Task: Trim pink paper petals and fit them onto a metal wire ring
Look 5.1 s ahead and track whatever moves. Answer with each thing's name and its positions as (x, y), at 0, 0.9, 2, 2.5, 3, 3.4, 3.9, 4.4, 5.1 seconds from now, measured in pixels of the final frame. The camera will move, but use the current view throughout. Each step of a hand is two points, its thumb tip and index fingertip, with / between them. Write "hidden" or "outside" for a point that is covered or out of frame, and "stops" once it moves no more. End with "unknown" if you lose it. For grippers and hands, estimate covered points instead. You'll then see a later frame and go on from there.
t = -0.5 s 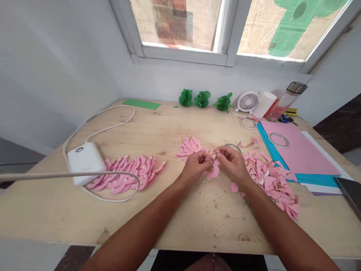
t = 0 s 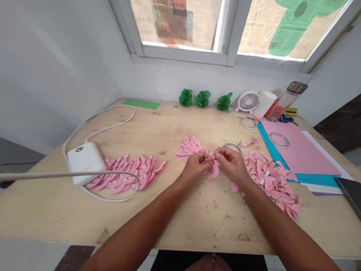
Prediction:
right hand: (216, 155)/(213, 156) (217, 155)/(215, 158) (217, 155)/(215, 158) (218, 153)/(217, 159) (224, 149)/(218, 154) (220, 153)/(217, 155) (219, 157)/(218, 159) stops

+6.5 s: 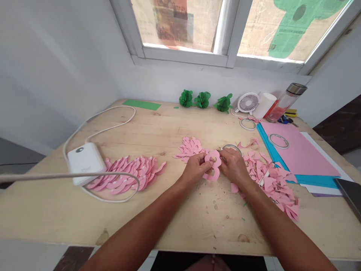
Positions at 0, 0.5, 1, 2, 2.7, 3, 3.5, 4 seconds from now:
right hand: (219, 158)/(218, 161) (215, 164)/(215, 168) (214, 164)/(215, 168) (216, 165)/(218, 168) stops

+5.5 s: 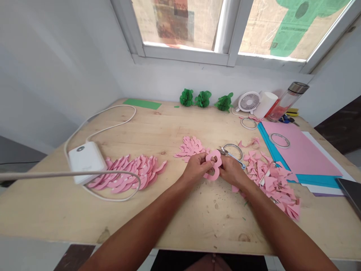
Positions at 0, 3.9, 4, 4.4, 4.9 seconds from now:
small metal snips: (233, 157) (233, 157) (231, 156) (224, 153) (223, 154)

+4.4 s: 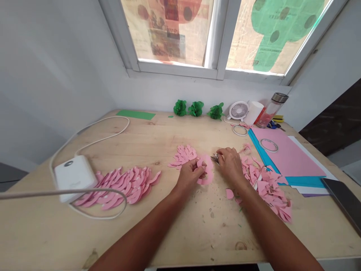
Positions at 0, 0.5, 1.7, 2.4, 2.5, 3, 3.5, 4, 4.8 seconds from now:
pink paper petal cutout: (206, 169) (206, 170) (206, 170) (211, 171) (211, 172) stops
left hand: (207, 167)/(206, 167) (207, 167)/(206, 167) (207, 167)/(206, 167) (213, 169)/(212, 173) (213, 169)/(212, 174) (212, 171)/(212, 174) (211, 171)/(213, 172) stops

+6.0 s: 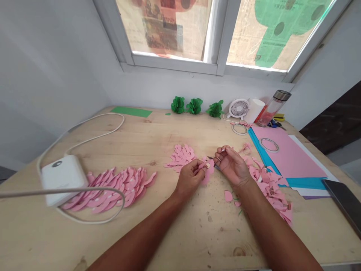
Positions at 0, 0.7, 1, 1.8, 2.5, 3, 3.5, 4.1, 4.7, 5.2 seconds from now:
pink paper petal cutout: (208, 171) (199, 171) (198, 170) (199, 172) (197, 172) (199, 171) stops
left hand: (206, 169)/(206, 171) (201, 163)/(200, 165) (200, 162)/(198, 163) (200, 162)/(199, 163) (198, 160)/(197, 162) (195, 159)/(195, 161) stops
right hand: (226, 149)/(223, 152) (210, 160)/(204, 158) (209, 160)/(203, 159) (206, 161)/(200, 159) (204, 163)/(196, 157) (203, 163)/(194, 156) (205, 162)/(197, 157) (203, 164)/(194, 157) stops

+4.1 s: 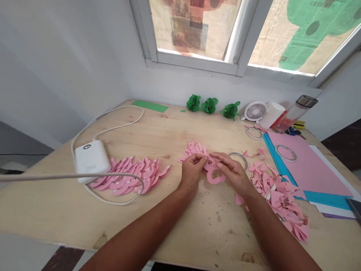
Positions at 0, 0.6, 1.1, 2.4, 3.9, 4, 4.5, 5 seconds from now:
pink paper petal cutout: (214, 170) (214, 169) (213, 169) (214, 170) (223, 168) (224, 168) (217, 162) (213, 159)
left hand: (210, 158)/(208, 160) (209, 157)/(207, 159) (209, 157)/(207, 158) (210, 157)/(208, 158) (222, 171)/(219, 154) (222, 171)/(218, 154) (216, 163)/(210, 147) (209, 156)/(202, 143)
right hand: (218, 164)/(209, 156) (216, 164)/(209, 154) (216, 164)/(208, 155) (216, 164)/(210, 158) (224, 157)/(223, 162) stops

